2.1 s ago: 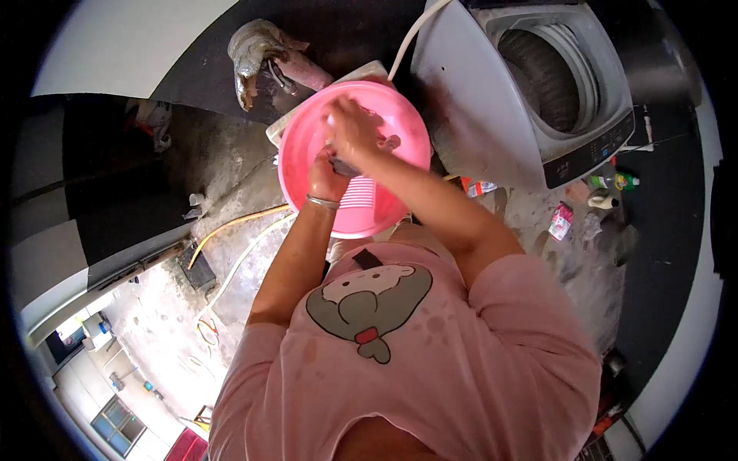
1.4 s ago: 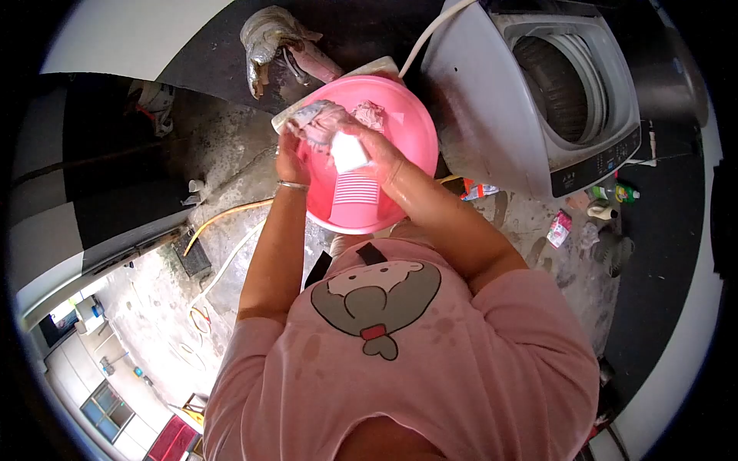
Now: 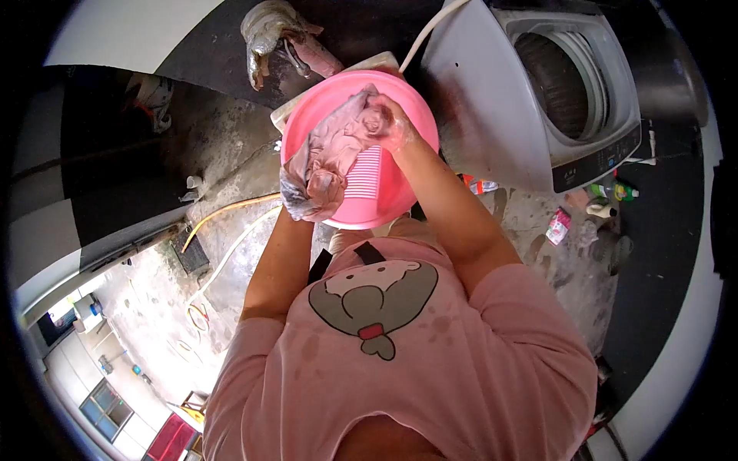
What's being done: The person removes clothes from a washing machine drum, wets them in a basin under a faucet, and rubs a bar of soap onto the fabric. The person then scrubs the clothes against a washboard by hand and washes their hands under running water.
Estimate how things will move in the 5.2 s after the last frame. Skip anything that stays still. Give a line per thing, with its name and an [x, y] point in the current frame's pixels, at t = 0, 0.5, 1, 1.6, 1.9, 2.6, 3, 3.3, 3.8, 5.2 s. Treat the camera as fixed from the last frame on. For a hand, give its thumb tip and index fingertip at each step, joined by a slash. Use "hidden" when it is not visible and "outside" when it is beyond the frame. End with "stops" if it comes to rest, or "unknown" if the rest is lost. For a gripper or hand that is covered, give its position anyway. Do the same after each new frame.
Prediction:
white soap bar: hidden hidden hidden hidden [348, 137] [371, 149] [359, 175] [363, 170] [360, 146] [282, 150]
pink and grey garment: [331, 156] [319, 162] [321, 155] [333, 147] [343, 152] [355, 154] [365, 157] stops
pale pink garment: [362, 110] [362, 110] [362, 110] [362, 110] [362, 110] [362, 110] [362, 110] [359, 107] [335, 115] [273, 150]
left hand: [298, 142]/[325, 126] [307, 141]/[330, 126] [311, 140]/[323, 130] [313, 133]/[332, 135] [330, 132]/[343, 133] [330, 141]/[353, 144] [340, 143]/[336, 138] [359, 127]/[354, 112] [335, 125]/[336, 124] [273, 141]/[293, 135]
right hand: [374, 98]/[358, 97] [304, 132]/[311, 124] [320, 136]/[324, 130] [333, 132]/[334, 122] [343, 126]/[340, 126] [354, 151]/[355, 148] [357, 176]/[354, 163] [358, 174]/[360, 156] [351, 129]/[348, 133] [273, 163]/[276, 158]

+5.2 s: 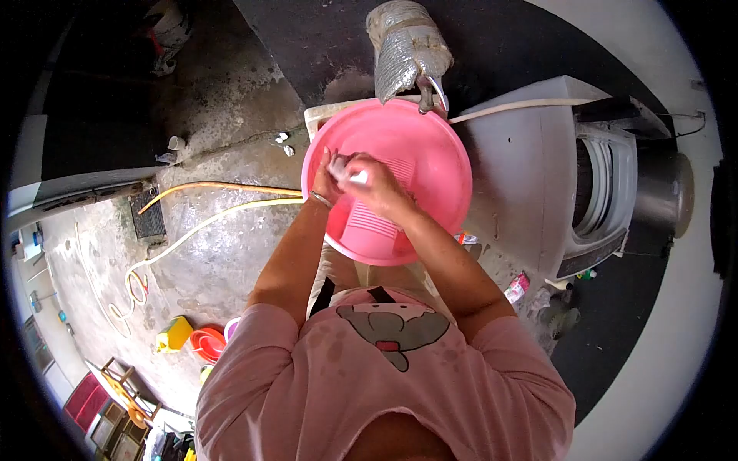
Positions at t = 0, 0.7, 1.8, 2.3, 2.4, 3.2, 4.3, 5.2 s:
white soap bar: [359, 176] hidden [405, 182] [342, 214] hidden hidden hidden hidden
pale pink garment: [340, 168] [362, 153] [363, 178] [378, 191] [390, 182] [379, 185] [378, 190] [362, 195]
left hand: [324, 149]/[346, 151] [348, 153]/[367, 142] [335, 158]/[342, 136] [339, 161]/[357, 149] [337, 162]/[344, 148] [387, 162]/[374, 140] [383, 182]/[379, 166] [324, 147]/[382, 134]
right hand: [343, 186]/[347, 181] [344, 159]/[345, 149] [397, 157]/[387, 149] [333, 215]/[339, 199] [336, 184]/[344, 173] [332, 168]/[340, 158] [347, 166]/[355, 157] [373, 143]/[378, 133]

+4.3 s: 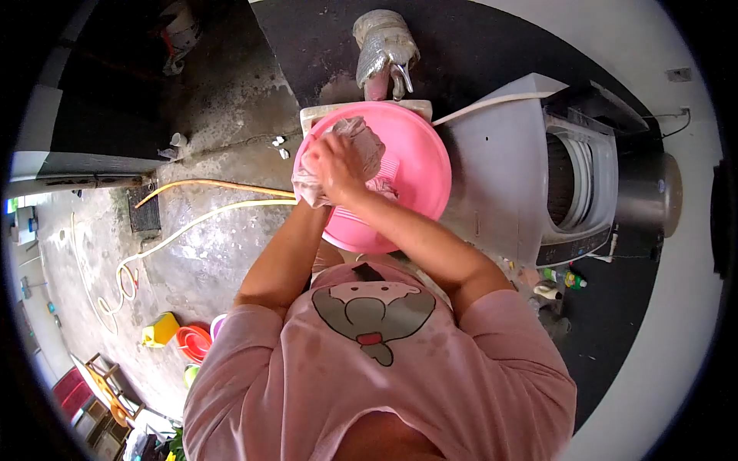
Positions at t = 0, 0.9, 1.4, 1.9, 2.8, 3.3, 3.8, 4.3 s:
white soap bar: hidden hidden [368, 155] [395, 153] [437, 164] [419, 157] [395, 190] [356, 219]
pale pink garment: [353, 150] [339, 156] [339, 149] [364, 140] [358, 164] [371, 164] [367, 156] [336, 158]
left hand: [361, 154]/[358, 142] [313, 123]/[361, 115] [325, 117]/[359, 123] [348, 146]/[342, 142] [341, 130]/[352, 128] [365, 146]/[376, 133] [365, 146]/[369, 133] [339, 120]/[345, 120]
right hand: [331, 139]/[338, 132] [354, 124]/[359, 116] [353, 152]/[352, 145] [386, 122]/[382, 125] [420, 171]/[406, 163] [392, 148]/[396, 134] [373, 182]/[373, 178] [339, 230]/[340, 224]

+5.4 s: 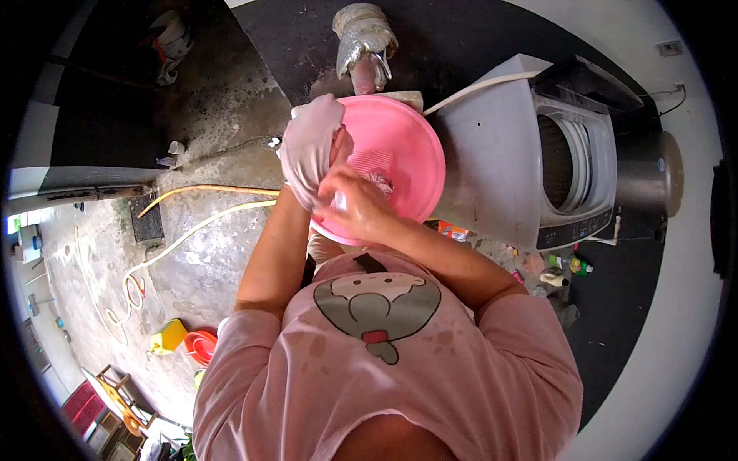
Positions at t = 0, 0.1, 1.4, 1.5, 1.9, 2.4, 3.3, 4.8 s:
white soap bar: [338, 201] hidden hidden hidden hidden [405, 130] hidden [379, 167]
pale pink garment: [309, 148] [345, 134] [361, 134] [360, 136] [337, 171] [352, 147] [360, 135] [369, 125]
left hand: [340, 124]/[340, 109] [356, 135]/[354, 120] [378, 151]/[379, 134] [376, 149]/[381, 132] [384, 151]/[380, 130] [381, 145]/[381, 127] [376, 144]/[378, 128] [318, 147]/[333, 144]
right hand: [322, 209]/[329, 195] [309, 178]/[313, 164] [341, 143]/[347, 134] [335, 147]/[341, 138] [335, 140]/[338, 129] [383, 126]/[389, 122] [323, 173]/[330, 156] [384, 137]/[367, 127]

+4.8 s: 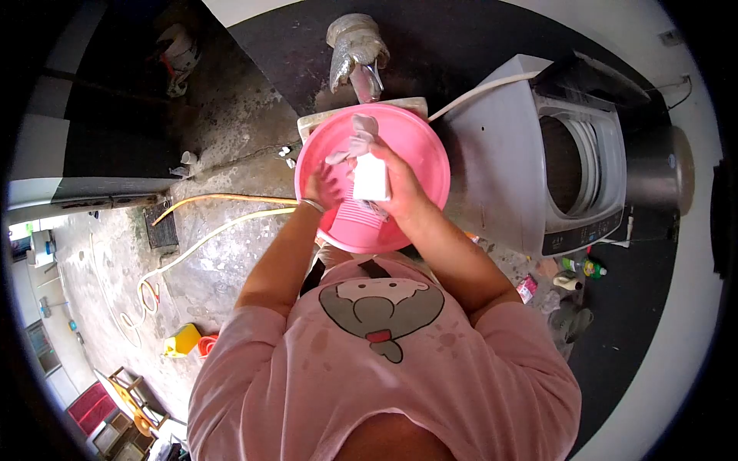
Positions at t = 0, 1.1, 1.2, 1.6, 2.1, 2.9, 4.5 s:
white soap bar: [370, 179] hidden hidden [391, 165] [398, 176] [388, 193] hidden
pale pink garment: [359, 138] [365, 189] [365, 155] [362, 183] [359, 166] [357, 169] [364, 182]
left hand: [319, 158]/[334, 155] [346, 153]/[358, 140] [357, 158]/[343, 134] [349, 159]/[372, 154] [348, 154]/[363, 150] [331, 143]/[359, 132] [352, 149]/[373, 140]
right hand: [373, 150]/[358, 140] [341, 151]/[348, 142] [323, 184]/[325, 174] [366, 142]/[378, 142] [397, 149]/[392, 147] [383, 156]/[363, 151] [356, 139]/[365, 131]

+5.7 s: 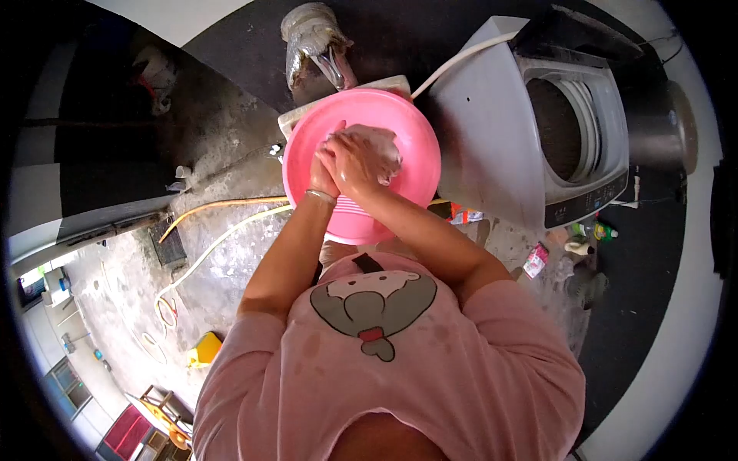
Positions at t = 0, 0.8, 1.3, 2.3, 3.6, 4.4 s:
white soap bar: hidden [388, 186] [378, 190] [359, 198] stops
pale pink garment: [374, 152] [368, 176] [358, 184] [347, 192] stops
chrome faucet lever: [333, 66] [333, 66] [333, 66] [327, 56] [361, 63] [361, 63]
left hand: [330, 141]/[350, 126] [354, 183]/[366, 175] [356, 221]/[356, 211] [326, 164]/[330, 161] [337, 93]/[334, 79] [331, 80]/[341, 83]
right hand: [321, 156]/[328, 151] [370, 162]/[369, 159] [349, 200]/[351, 184] [334, 47]/[332, 44] [357, 81]/[329, 77] [340, 75]/[333, 76]

